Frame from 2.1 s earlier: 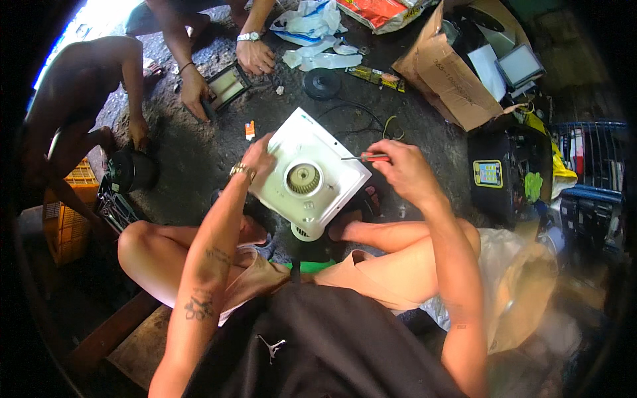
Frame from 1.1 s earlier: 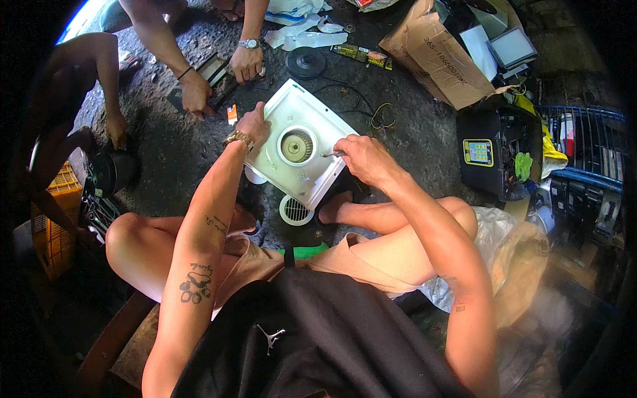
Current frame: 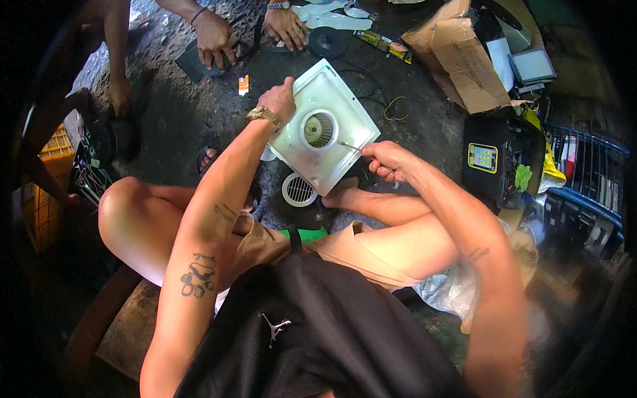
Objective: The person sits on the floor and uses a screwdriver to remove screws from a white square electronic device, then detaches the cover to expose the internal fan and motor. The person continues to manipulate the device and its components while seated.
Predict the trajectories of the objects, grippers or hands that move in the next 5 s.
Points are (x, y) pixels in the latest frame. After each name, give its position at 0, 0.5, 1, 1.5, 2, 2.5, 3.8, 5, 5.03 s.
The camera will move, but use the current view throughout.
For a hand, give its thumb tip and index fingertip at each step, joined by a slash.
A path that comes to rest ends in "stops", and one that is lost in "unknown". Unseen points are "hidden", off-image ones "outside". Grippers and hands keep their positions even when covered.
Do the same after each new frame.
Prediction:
white square exhaust fan unit: (322, 127) (323, 126) (321, 123) (311, 119) stops
red-handled screwdriver: (356, 149) (354, 148) (355, 145) (341, 137) (354, 131) (349, 137) hidden hidden hidden
left hand: (287, 98)/(288, 87) (292, 94)/(293, 84) (286, 92)/(287, 83) (281, 89)/(283, 72) (351, 142)/(350, 136) (347, 138)/(348, 137) (351, 141)/(349, 134) stops
right hand: (365, 149)/(367, 155) (367, 158)/(363, 153) (366, 151)/(365, 150) (357, 144)/(355, 137) (351, 129)/(366, 129) (357, 136)/(362, 128) (354, 144)/(358, 131) (364, 136)/(369, 122) (366, 136)/(372, 123)

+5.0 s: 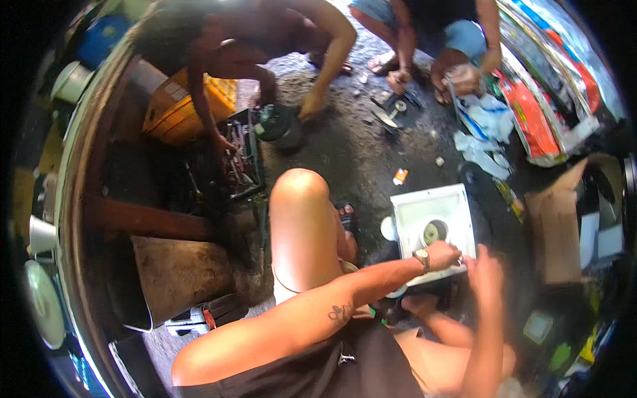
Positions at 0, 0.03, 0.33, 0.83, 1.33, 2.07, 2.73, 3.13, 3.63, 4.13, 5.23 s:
white square exhaust fan unit: (433, 227) (434, 228) (439, 232) (438, 230) (438, 231) (432, 225) (433, 223) (433, 223) (431, 225) (464, 257) (457, 263)
red-handled screwdriver: hidden hidden (517, 242) (454, 282) (453, 277) (464, 263) (436, 239) (433, 236) (451, 240) (496, 266) (481, 291)
left hand: (454, 263)/(453, 258) (455, 263)/(454, 258) (442, 211)/(445, 183) (419, 190)/(418, 189) (422, 194)/(421, 193) (401, 204)/(395, 193) (400, 207)/(393, 195) (402, 206)/(394, 199) (401, 207)/(397, 198) (453, 297)/(462, 270) (450, 225)/(436, 223)
right hand: (468, 262)/(476, 253) (469, 262)/(477, 255) (511, 259)/(517, 250) (451, 268)/(449, 266) (453, 264)/(451, 266) (446, 265)/(451, 258) (422, 249)/(425, 246) (421, 253)/(427, 248) (436, 248)/(440, 244) (485, 262)/(484, 270) (468, 290)/(471, 288)

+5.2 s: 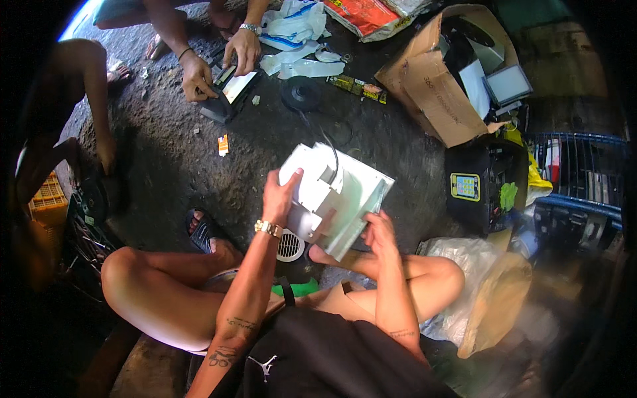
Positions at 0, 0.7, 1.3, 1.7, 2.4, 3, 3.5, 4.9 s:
white square exhaust fan unit: (333, 197) (277, 182) (291, 177) (279, 176) (280, 176) (277, 180) (278, 176) (273, 181)
red-handled screwdriver: (379, 206) (347, 191) (325, 185) (269, 198) (258, 200) hidden hidden hidden
left hand: (298, 170)/(286, 172) (230, 197)/(231, 204) (302, 209)/(304, 208) (263, 207)/(261, 201) (264, 198)/(258, 192) (271, 198)/(271, 198) (274, 194)/(272, 193) (274, 195)/(274, 192)
right hand: (365, 213)/(366, 208) (338, 204)/(345, 200) (334, 191)/(336, 179) (276, 199)/(275, 191) (263, 199)/(270, 194) (270, 204)/(274, 209) (267, 199)/(271, 200) (272, 200)/(271, 189)

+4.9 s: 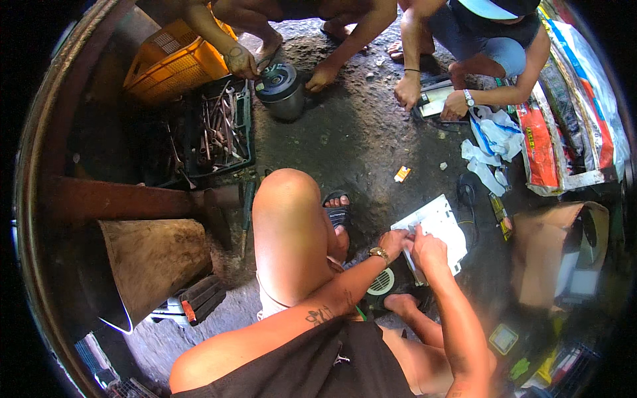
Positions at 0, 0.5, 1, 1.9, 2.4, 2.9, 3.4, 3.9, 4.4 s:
red-handled screwdriver: hidden hidden hidden hidden (466, 226) (466, 210) (461, 207) (452, 207) (452, 203)
left hand: (407, 240)/(407, 238) (405, 237)/(404, 235) (407, 238)/(406, 236) (401, 235)/(401, 232) (394, 210)/(394, 214) (396, 235)/(391, 230) (393, 234)/(389, 228) (393, 233)/(389, 228) (390, 222)/(388, 217)
right hand: (414, 244)/(418, 236) (415, 241)/(418, 235) (408, 240)/(415, 231) (408, 239)/(417, 236) (470, 234)/(471, 229) (471, 214)/(473, 210) (467, 211)/(468, 206) (459, 208)/(462, 210) (459, 204)/(460, 201)

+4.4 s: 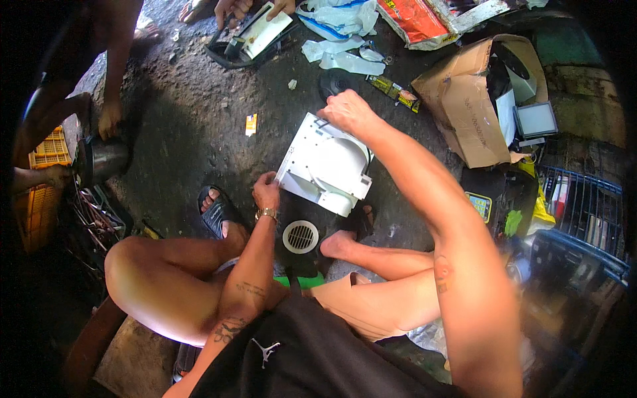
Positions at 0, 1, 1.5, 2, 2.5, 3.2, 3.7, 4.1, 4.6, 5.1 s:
white square exhaust fan unit: (324, 164) (326, 173) (320, 175) (326, 176) (326, 176) (328, 174) (310, 176) (319, 175) (330, 166) (330, 168)
red-handled screwdriver: (322, 122) hidden hidden hidden hidden hidden hidden hidden (407, 132) (406, 172)
left hand: (277, 177)/(273, 172) (310, 120)/(305, 121) (304, 124)/(302, 121) (315, 122)/(312, 121) (315, 122)/(309, 118) (312, 116)/(320, 107) (291, 117)/(296, 109) (301, 119)/(307, 111) (304, 119)/(299, 115) (289, 103)/(292, 110)
right hand: (330, 118)/(332, 114) (326, 110)/(328, 101) (323, 108)/(323, 99) (328, 108)/(332, 98) (331, 106)/(332, 97) (328, 103)/(323, 94) (322, 110)/(324, 98) (341, 110)/(335, 103) (416, 135)/(407, 130) (412, 174)/(409, 174)

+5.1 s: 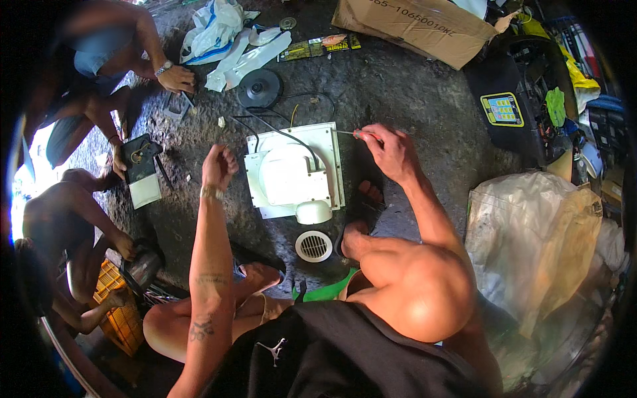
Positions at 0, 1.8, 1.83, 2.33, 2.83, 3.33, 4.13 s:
red-handled screwdriver: (358, 134) (331, 127) (338, 118) (337, 116) (346, 117) (340, 119) (335, 125)
left hand: (221, 147)/(228, 149) (275, 223)/(283, 234) (266, 225)/(274, 235) (121, 251)/(136, 259) (117, 285)/(142, 291) (125, 292)/(147, 293) (126, 284)/(144, 294)
right hand: (366, 133)/(365, 132) (329, 120)/(333, 107) (330, 117)/(334, 104) (328, 109)/(329, 93) (344, 107)/(353, 93) (334, 113)/(341, 98) (325, 112)/(330, 98)

